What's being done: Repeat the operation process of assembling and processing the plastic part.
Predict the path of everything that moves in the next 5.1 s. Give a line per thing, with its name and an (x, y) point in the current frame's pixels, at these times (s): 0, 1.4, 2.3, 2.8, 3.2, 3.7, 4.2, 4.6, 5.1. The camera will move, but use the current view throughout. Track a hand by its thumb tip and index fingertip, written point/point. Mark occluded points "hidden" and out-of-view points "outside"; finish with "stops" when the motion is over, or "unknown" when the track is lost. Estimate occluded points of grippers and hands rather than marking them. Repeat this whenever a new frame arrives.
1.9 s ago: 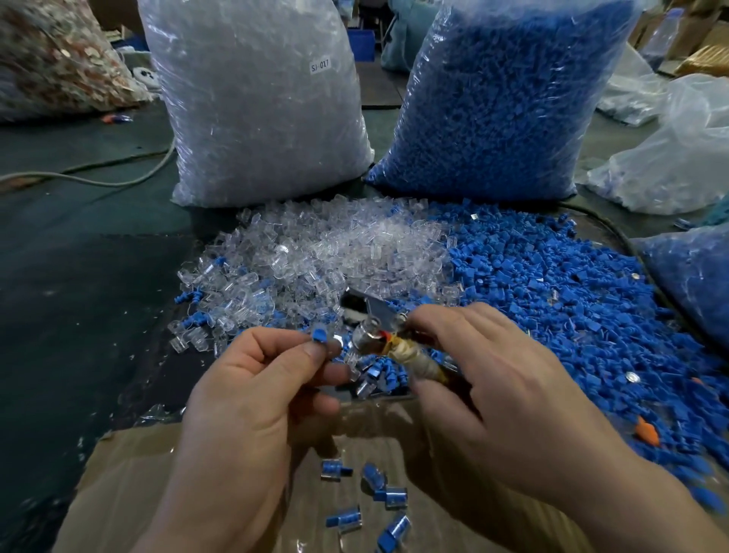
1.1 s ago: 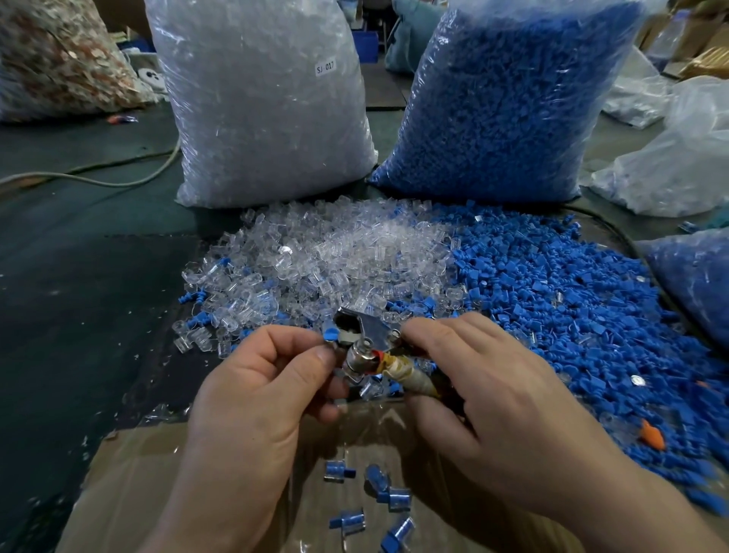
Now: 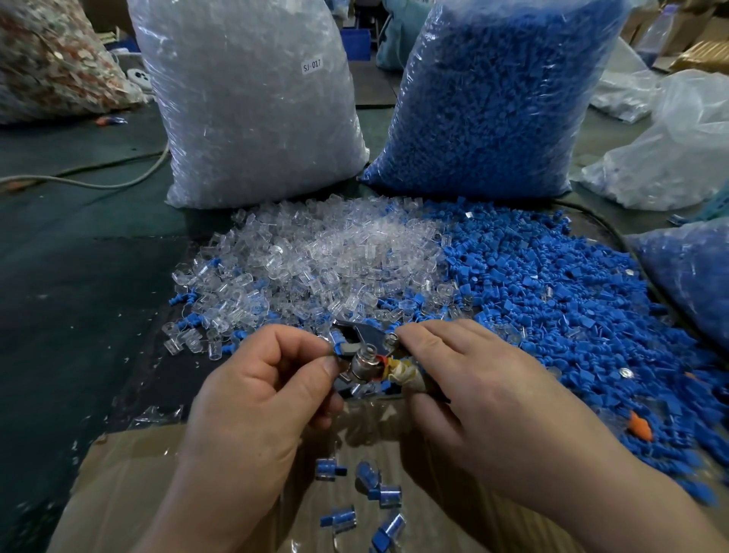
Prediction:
metal pliers with red and yellow handles: (393, 364) (390, 369) (394, 372) (400, 374) (394, 373) (397, 375) (395, 372) (409, 355) (419, 345)
blue and clear plastic assembly: (337, 345) (335, 345) (339, 349) (342, 347) (338, 345) (343, 347) (340, 348) (348, 357) (359, 369)
left hand: (330, 368)/(337, 361) (326, 367)/(330, 362) (331, 370)/(333, 360) (339, 373)/(334, 359) (328, 367)/(333, 358) (334, 371)/(338, 358) (332, 367)/(331, 353) (338, 372)/(340, 365) (349, 353)/(357, 364)
right hand: (408, 385)/(388, 331) (382, 396)/(405, 388) (371, 399)/(412, 389) (378, 398)/(416, 388) (375, 401)/(411, 387) (379, 393)/(414, 389) (376, 395)/(413, 382) (392, 377)/(412, 335) (370, 377)/(381, 377)

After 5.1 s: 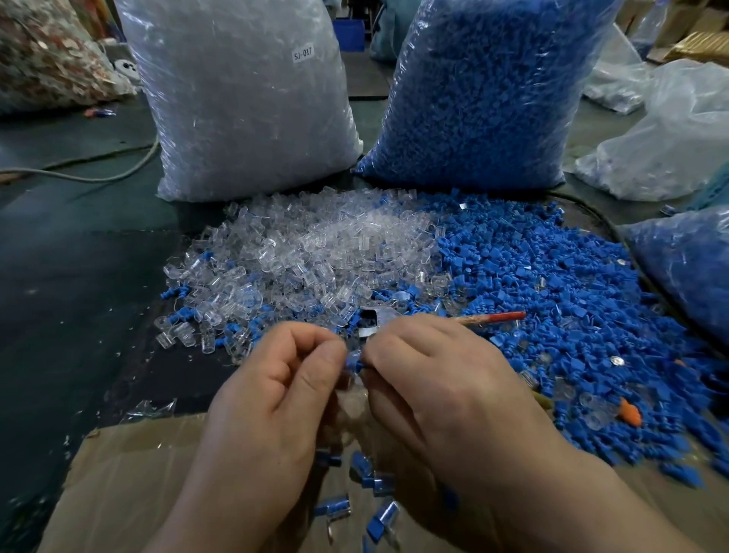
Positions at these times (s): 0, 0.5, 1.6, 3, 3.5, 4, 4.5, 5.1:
blue and clear plastic assembly: (352, 360) (355, 358) (328, 423) (332, 456) stops
small blue plastic plug: hidden hidden hidden (364, 371) (370, 361) (376, 350) (383, 338) (371, 341)
small clear plastic cap: hidden hidden hidden hidden (322, 342) (307, 354) (318, 346) (316, 343)
left hand: (341, 344)/(350, 355) (368, 359)/(353, 393) (351, 434)/(340, 417) (352, 385)/(352, 371) (321, 354)/(324, 345) (296, 367)/(305, 357) (311, 366)/(316, 342) (308, 342)/(320, 339)
right hand: (363, 368)/(374, 368) (362, 389)/(382, 412) (369, 425)/(396, 426) (386, 366)/(369, 369) (386, 360)/(374, 353) (387, 338)/(379, 335) (374, 352)/(368, 330) (367, 343)/(382, 356)

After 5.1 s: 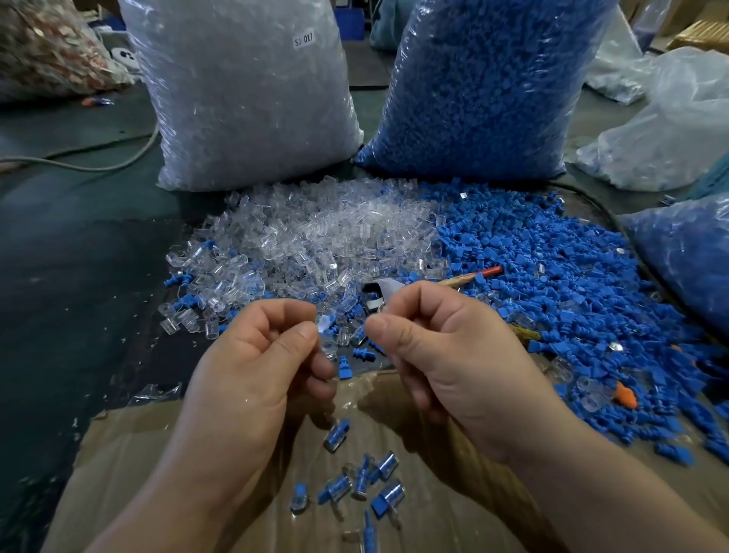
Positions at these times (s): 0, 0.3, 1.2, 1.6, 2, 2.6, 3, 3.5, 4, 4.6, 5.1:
metal pliers with red and yellow handles: (393, 290) (393, 290) (393, 290) (415, 309) (412, 317) (383, 333) (386, 339) (386, 339) (387, 342) (398, 325) (405, 312)
small blue plastic plug: (374, 323) (367, 330) (349, 348) (336, 339) (325, 331) (320, 326) (325, 326) (323, 319) (324, 324) hidden hidden
small clear plastic cap: (319, 326) (331, 334) (342, 345) (332, 344) (326, 322) (325, 319) (325, 317) (324, 314) (325, 318) hidden hidden
left hand: (311, 325)/(323, 322) (325, 342)/(326, 323) (362, 353)/(340, 336) (332, 352)/(330, 337) (319, 348)/(319, 329) (317, 341)/(325, 328) (319, 340)/(320, 327) (317, 343)/(312, 323) (313, 346)/(313, 328) (331, 355)/(337, 341) (337, 333)/(350, 326)
right hand: (370, 324)/(384, 338) (358, 338)/(352, 332) (363, 356)/(340, 320) (407, 333)/(419, 271) (407, 339)/(416, 289) (387, 359)/(387, 314) (385, 368)/(382, 322) (384, 367)/(382, 332) (389, 373)/(399, 362) (386, 357)/(401, 296) (372, 364)/(381, 350)

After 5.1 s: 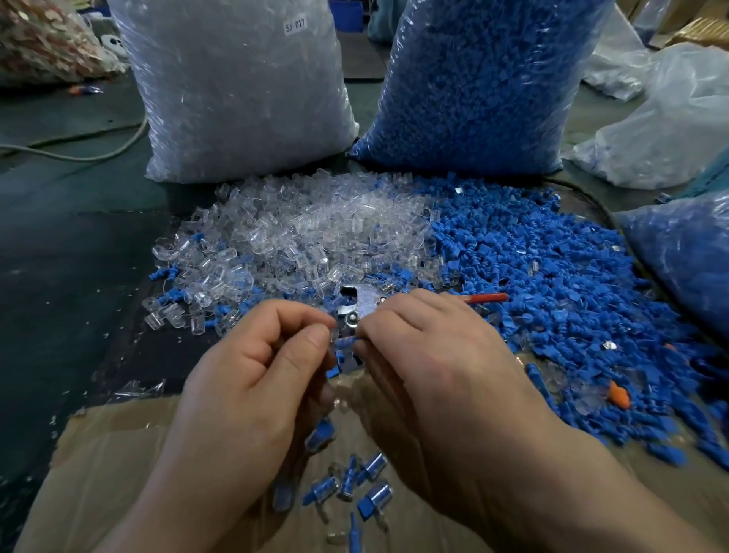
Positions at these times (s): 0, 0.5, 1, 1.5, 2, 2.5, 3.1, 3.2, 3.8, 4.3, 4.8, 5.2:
small blue plastic plug: hidden (360, 360) (338, 420) (319, 471) stops
small blue plastic plug: hidden hidden hidden hidden hidden (355, 345) (346, 325) (343, 329) (341, 332) (345, 354) (329, 342) (319, 331)
small clear plastic cap: hidden hidden hidden hidden hidden (341, 341) (314, 318) (315, 317) (334, 332) (343, 354) (327, 335) (318, 324)
left hand: (321, 333)/(336, 324) (352, 349)/(355, 362) (337, 417)/(341, 406) (327, 360)/(325, 344) (335, 370)/(348, 336) (348, 362)/(345, 326) (311, 329)/(316, 320) (310, 324)/(317, 314) (333, 357)/(334, 322) (347, 365)/(359, 332) (321, 349)/(321, 335) (307, 342)/(315, 335)
right hand: (360, 364)/(369, 350) (360, 352)/(371, 392) (330, 412)/(342, 412) (313, 377)/(332, 345) (330, 360)/(340, 350) (333, 355)/(341, 326) (348, 323)/(344, 331) (343, 328)/(344, 332) (348, 334)/(344, 340) (351, 359)/(351, 358) (366, 334)/(356, 288) (389, 338)/(401, 289)

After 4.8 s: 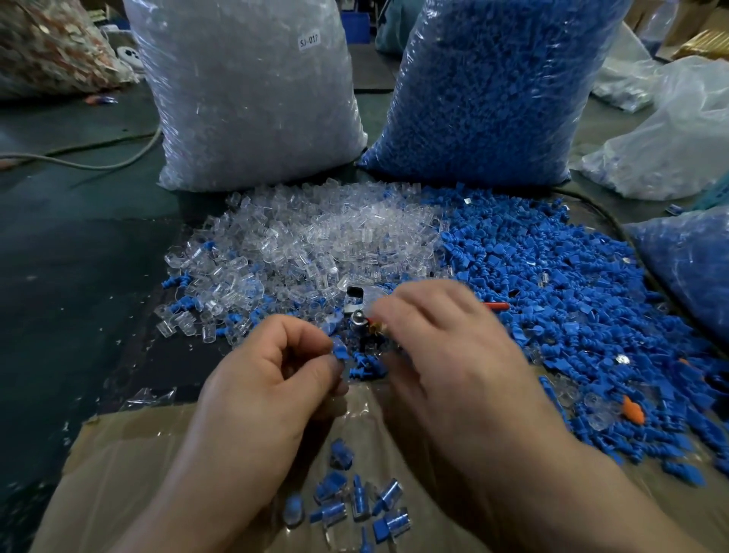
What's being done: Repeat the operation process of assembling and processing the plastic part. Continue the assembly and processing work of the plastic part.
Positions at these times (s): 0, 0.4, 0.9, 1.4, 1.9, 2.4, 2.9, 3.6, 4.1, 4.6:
metal pliers with red and yellow handles: (376, 314) (395, 318) (378, 334) (378, 340) (399, 327) (400, 321) (418, 308) stops
small blue plastic plug: (341, 352) (331, 342) (310, 326) (313, 326) (304, 326) (329, 343) (357, 364) (353, 410) (350, 440) (350, 440)
small clear plastic cap: (338, 345) (330, 335) hidden hidden hidden hidden hidden hidden (338, 435) (338, 435)
left hand: (333, 360)/(334, 346) (320, 353)/(329, 346) (308, 332)/(311, 321) (316, 339)/(315, 321) (302, 342)/(304, 333) (346, 364)/(350, 343) (347, 345)/(345, 386) (366, 438)/(374, 420) (355, 380)/(346, 366) (332, 361)/(349, 345)
right hand: (380, 346)/(370, 299) (401, 349)/(413, 300) (397, 370)/(389, 313) (399, 379)/(378, 317) (410, 364)/(404, 309) (373, 352)/(392, 319) (357, 363)/(382, 388) (337, 373)/(367, 327) (345, 363)/(361, 363) (358, 345)/(367, 330)

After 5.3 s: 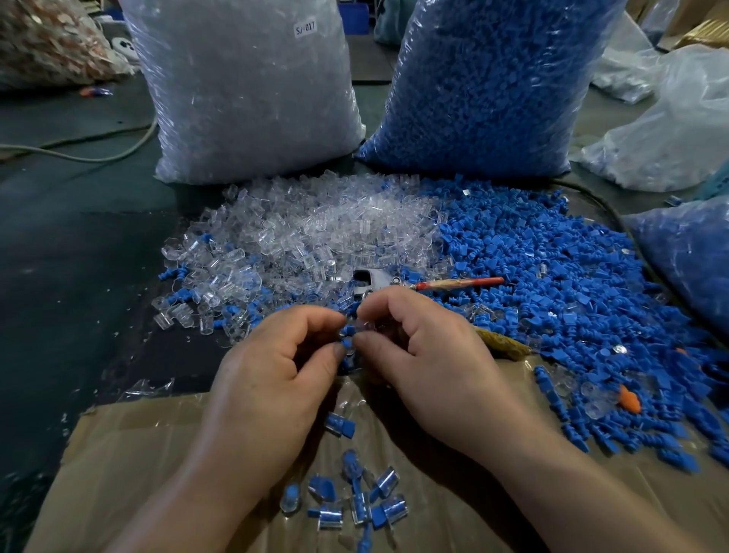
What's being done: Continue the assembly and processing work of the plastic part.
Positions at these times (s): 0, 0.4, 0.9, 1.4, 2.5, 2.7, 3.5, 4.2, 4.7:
metal pliers with red and yellow handles: (408, 287) (408, 287) (408, 287) (408, 287) (408, 287) (408, 287) (408, 275) (376, 331) (379, 335)
small blue plastic plug: (344, 337) (323, 321) (298, 314) (345, 329) (344, 332) (334, 332) (321, 328) (318, 315) hidden
small clear plastic cap: (362, 326) (370, 306) (374, 322) (361, 335) (351, 328) (334, 322) (324, 319) (319, 307) hidden
left hand: (342, 345)/(355, 319) (309, 326)/(334, 313) (304, 324)/(317, 312) (348, 347)/(332, 318) (349, 366)/(343, 332) (329, 356)/(330, 336) (319, 345)/(322, 324) (320, 338)/(318, 313) (320, 334)/(323, 320)
right hand: (350, 334)/(354, 324) (362, 315)/(362, 297) (370, 316)/(362, 307) (359, 332)/(357, 334) (359, 344)/(348, 330) (394, 327)/(408, 246) (412, 317)/(420, 267) (387, 375)/(374, 313) (377, 375)/(374, 317)

